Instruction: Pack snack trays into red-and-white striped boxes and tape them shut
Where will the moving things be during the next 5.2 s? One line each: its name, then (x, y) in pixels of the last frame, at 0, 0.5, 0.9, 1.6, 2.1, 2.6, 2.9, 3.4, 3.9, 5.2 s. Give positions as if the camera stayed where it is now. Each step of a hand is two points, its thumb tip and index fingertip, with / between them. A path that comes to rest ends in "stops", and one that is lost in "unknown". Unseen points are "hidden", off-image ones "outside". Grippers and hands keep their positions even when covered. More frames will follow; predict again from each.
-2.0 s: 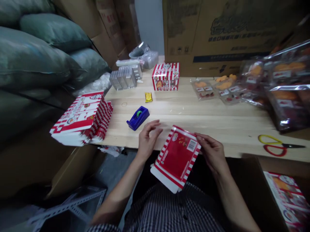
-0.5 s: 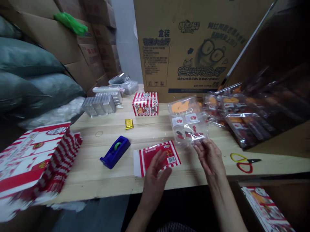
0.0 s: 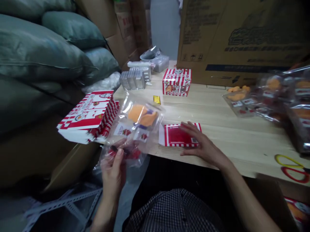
red-and-white striped box: (180, 135) (183, 144) (185, 149) (185, 147) (186, 147) (186, 148) (185, 148) (186, 149) (188, 147) (176, 143)
clear wrapped snack tray: (132, 134) (137, 150) (141, 153) (136, 156) (145, 145) (150, 148) (148, 147) (148, 147) (151, 148) (167, 136)
left hand: (123, 148)/(122, 139) (129, 148)/(127, 142) (134, 149)/(136, 140) (133, 146)/(136, 144) (140, 137)/(139, 136) (143, 138)/(142, 138) (140, 138)/(139, 138) (140, 137)/(139, 137) (158, 155)/(155, 141) (168, 150)/(156, 134)
right hand: (180, 152)/(178, 128) (178, 156)/(169, 129) (179, 163)/(168, 136) (180, 159)/(169, 135) (181, 163)/(169, 137) (178, 162)/(167, 137) (177, 162)/(166, 139) (176, 161)/(167, 140) (179, 161)/(168, 140) (168, 156)/(180, 128)

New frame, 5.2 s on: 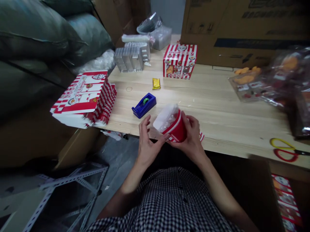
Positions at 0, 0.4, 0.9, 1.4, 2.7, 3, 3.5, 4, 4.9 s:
red-and-white striped box: (176, 127) (184, 150) (183, 166) (183, 162) (186, 163) (183, 159) (185, 162) (184, 160) (185, 160)
clear wrapped snack tray: (168, 120) (183, 121) (182, 146) hidden hidden hidden hidden hidden hidden
left hand: (168, 133)/(157, 117) (176, 133)/(161, 111) (176, 152)/(178, 152) (171, 148)/(175, 145) (182, 153)/(188, 150) (176, 148)/(180, 141) (173, 148)/(174, 147) (170, 142)/(169, 142) (173, 142)/(175, 141)
right hand: (168, 139)/(182, 112) (199, 137)/(204, 118) (190, 153)/(188, 150) (192, 152)/(192, 153) (196, 151)/(196, 153) (199, 149)/(199, 143) (194, 147)/(197, 151) (196, 147)/(198, 138) (196, 148)/(196, 141)

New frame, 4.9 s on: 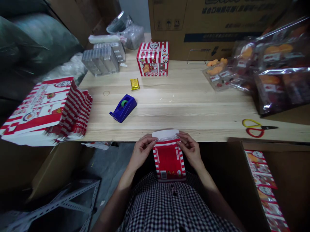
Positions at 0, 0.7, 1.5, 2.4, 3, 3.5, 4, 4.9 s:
red-and-white striped box: (169, 157) (164, 174) (163, 173) (163, 174) (163, 172) (162, 174) (163, 174) (172, 155)
left hand: (156, 142)/(158, 140) (150, 143)/(153, 149) (149, 146)/(154, 146) (150, 145)/(153, 148) (156, 141)/(160, 140) (156, 145)/(159, 143) (153, 156)/(159, 145) (115, 112)/(113, 110)
right hand: (178, 143)/(178, 137) (175, 143)/(175, 146) (174, 145)/(173, 146) (174, 146)/(171, 148) (168, 141)/(166, 141) (170, 142)/(164, 142) (176, 153)/(169, 143) (181, 138)/(179, 134)

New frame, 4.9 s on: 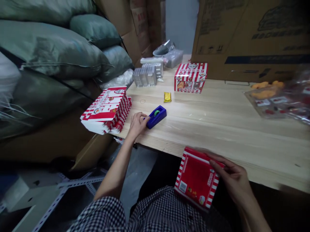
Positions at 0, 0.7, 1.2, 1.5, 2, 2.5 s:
red-and-white striped box: (198, 178) (189, 181) (185, 165) (182, 165) (183, 169) (193, 166)
left hand: (149, 119)/(148, 117) (146, 122)/(146, 124) (167, 150)/(168, 149) (179, 159)/(168, 145) (178, 159)/(170, 145) (179, 164)/(182, 152)
right hand: (212, 162)/(209, 156) (203, 164)/(201, 158) (196, 170)/(191, 163) (189, 174)/(183, 166) (192, 167)/(188, 162) (206, 170)/(206, 157)

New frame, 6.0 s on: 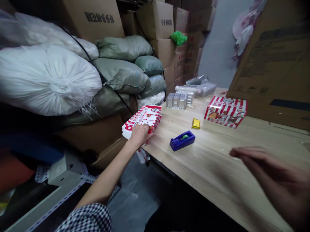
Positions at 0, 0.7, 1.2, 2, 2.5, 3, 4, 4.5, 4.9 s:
red-and-white striped box: (143, 120) (224, 138) (236, 217) (230, 212) (239, 229) outside (254, 220) (227, 220) (228, 231)
left hand: (152, 131)/(146, 130) (182, 174)/(197, 167) (217, 189)/(211, 170) (232, 210)/(222, 192) (231, 203)/(230, 189) (228, 204)/(225, 195) (257, 216)/(275, 218) (224, 194)/(224, 179) (215, 194)/(204, 169)

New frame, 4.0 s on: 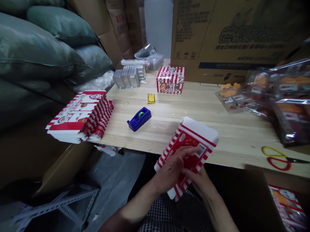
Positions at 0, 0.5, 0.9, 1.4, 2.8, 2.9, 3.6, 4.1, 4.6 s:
red-and-white striped box: (186, 157) (174, 166) (176, 172) (174, 170) (173, 182) (173, 182) (174, 184) (175, 185) (175, 187)
left hand: (181, 157)/(195, 149) (169, 150)/(169, 138) (165, 153)/(157, 137) (162, 150)/(163, 146) (164, 151)/(167, 145) (163, 151)/(167, 147) (169, 156)/(169, 154) (170, 155)/(173, 155) (165, 164)/(172, 153)
right hand: (178, 167)/(180, 149) (176, 164)/(178, 156) (190, 156)/(194, 140) (188, 156)/(188, 152) (184, 153)/(181, 147) (184, 154)/(182, 150) (181, 156)/(179, 154) (183, 156)/(181, 155) (188, 161)/(182, 156)

